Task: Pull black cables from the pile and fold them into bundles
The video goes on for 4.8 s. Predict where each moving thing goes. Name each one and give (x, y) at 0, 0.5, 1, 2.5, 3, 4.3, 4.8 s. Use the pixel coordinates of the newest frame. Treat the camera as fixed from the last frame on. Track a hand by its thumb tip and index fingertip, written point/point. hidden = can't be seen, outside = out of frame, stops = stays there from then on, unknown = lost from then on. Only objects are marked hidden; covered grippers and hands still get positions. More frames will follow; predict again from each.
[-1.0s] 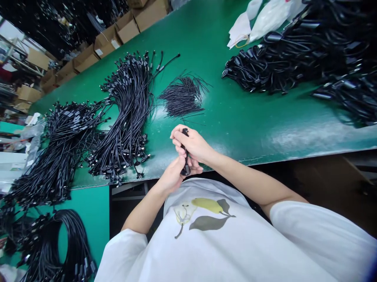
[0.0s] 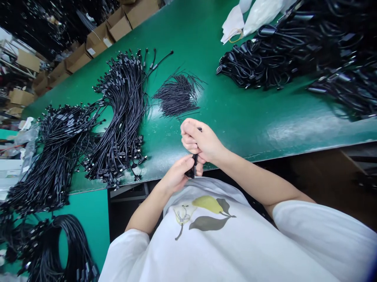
black cable with connectors: (196, 154) (163, 140) (162, 140) (171, 143) (173, 140) (175, 137) (177, 142)
thin black twist tie: hidden hidden hidden hidden (189, 144) (179, 132) (181, 138)
left hand: (195, 158)/(200, 162) (162, 136)/(166, 139) (162, 139)/(167, 140) (171, 146)/(174, 152) (173, 142)/(179, 139) unknown
right hand: (182, 123)/(185, 133) (173, 153)/(175, 144) (171, 163)/(170, 166) (191, 83)/(188, 80) (186, 145)/(188, 150) (178, 141)/(179, 145) (179, 149)/(187, 150)

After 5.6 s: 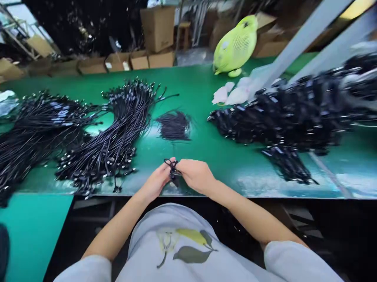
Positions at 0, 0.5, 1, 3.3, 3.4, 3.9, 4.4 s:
black cable with connectors: (173, 171) (178, 170) (184, 167) hidden hidden hidden hidden
black cable with connectors: hidden hidden hidden hidden hidden (107, 156) (90, 127)
left hand: (171, 165)/(176, 164) (179, 172)/(182, 171) (185, 173)/(186, 172) (100, 142)/(99, 141) (101, 140)/(103, 141) (72, 193)/(81, 194) outside
right hand: (177, 170)/(177, 176) (180, 178)/(180, 185) (185, 161)/(185, 162) (191, 149)/(186, 146) (178, 149)/(174, 146) (126, 127)/(129, 130) (164, 80)/(167, 82)

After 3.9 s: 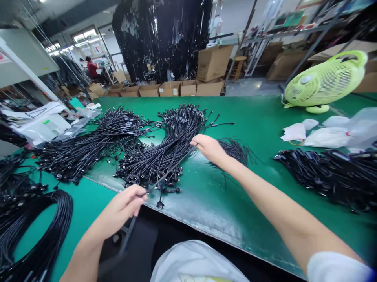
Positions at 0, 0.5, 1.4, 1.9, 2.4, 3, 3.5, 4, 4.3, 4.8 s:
black cable with connectors: (169, 171) (177, 146) (199, 177) (201, 159) (222, 196) (228, 195) (229, 208) (243, 213) (209, 187) (204, 182)
left hand: (143, 196)/(146, 199) (87, 191)/(90, 201) (179, 168)/(186, 165) (178, 167)/(180, 158) (224, 202)/(223, 206) (216, 186)/(216, 202) (235, 224)/(229, 230) (244, 217)/(242, 227) (210, 184)/(213, 191) (208, 179)/(209, 184)
right hand: (188, 147)/(188, 151) (252, 116)/(250, 117) (247, 203)/(237, 198) (270, 195)/(256, 185) (226, 196)/(223, 194) (234, 179)/(229, 190) (232, 183)/(225, 186) (248, 180)/(238, 189) (229, 207)/(225, 197) (217, 200)/(210, 196)

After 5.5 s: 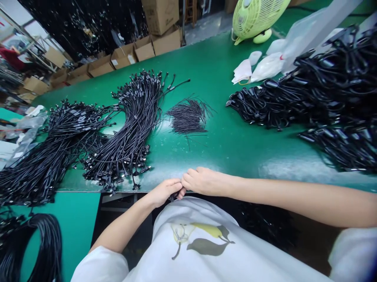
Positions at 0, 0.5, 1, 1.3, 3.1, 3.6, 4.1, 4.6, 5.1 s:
black cable with connectors: (176, 193) (184, 179) (171, 157) (172, 155) hidden (175, 153) (180, 156) (184, 165) (199, 160)
left hand: (186, 183)/(184, 192) (187, 177)/(185, 186) (171, 160)/(173, 167) (173, 158)/(175, 164) unknown
right hand: (187, 183)/(191, 185) (192, 178)/(191, 180) (196, 120)/(196, 121) (197, 123)/(197, 123) unknown

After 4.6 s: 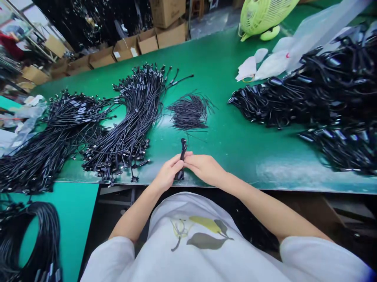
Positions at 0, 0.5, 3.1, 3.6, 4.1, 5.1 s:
black cable with connectors: (183, 159) (198, 154) hidden hidden hidden hidden
black cable with connectors: hidden hidden (241, 124) (196, 157) (164, 139) (178, 150)
left hand: (184, 161)/(191, 154) (197, 159)/(196, 160) unknown
right hand: (183, 163)/(184, 169) (198, 167)/(194, 156) (291, 139)/(282, 141) (219, 140)/(221, 138) (207, 170)/(210, 176) (188, 137)/(189, 147)

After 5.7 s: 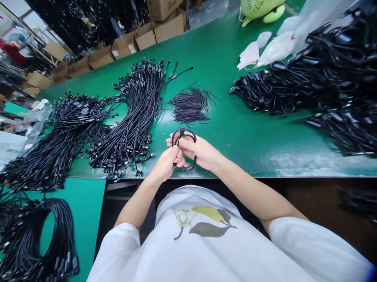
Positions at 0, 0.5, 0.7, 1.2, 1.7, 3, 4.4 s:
black cable with connectors: (184, 149) (192, 146) (193, 146) (192, 147) (194, 148) (204, 146) (201, 148)
left hand: (179, 144)/(179, 158) (184, 153)/(184, 153) (189, 157)/(192, 158) (201, 167)/(194, 151) (205, 170)/(204, 154) (207, 165)/(207, 161) (207, 165)/(205, 170)
right hand: (177, 141)/(175, 136) (185, 136)/(183, 131) (185, 136)/(184, 132) (184, 136)/(184, 137) (182, 136)/(184, 137) (192, 127)/(194, 136) (193, 132)/(197, 138)

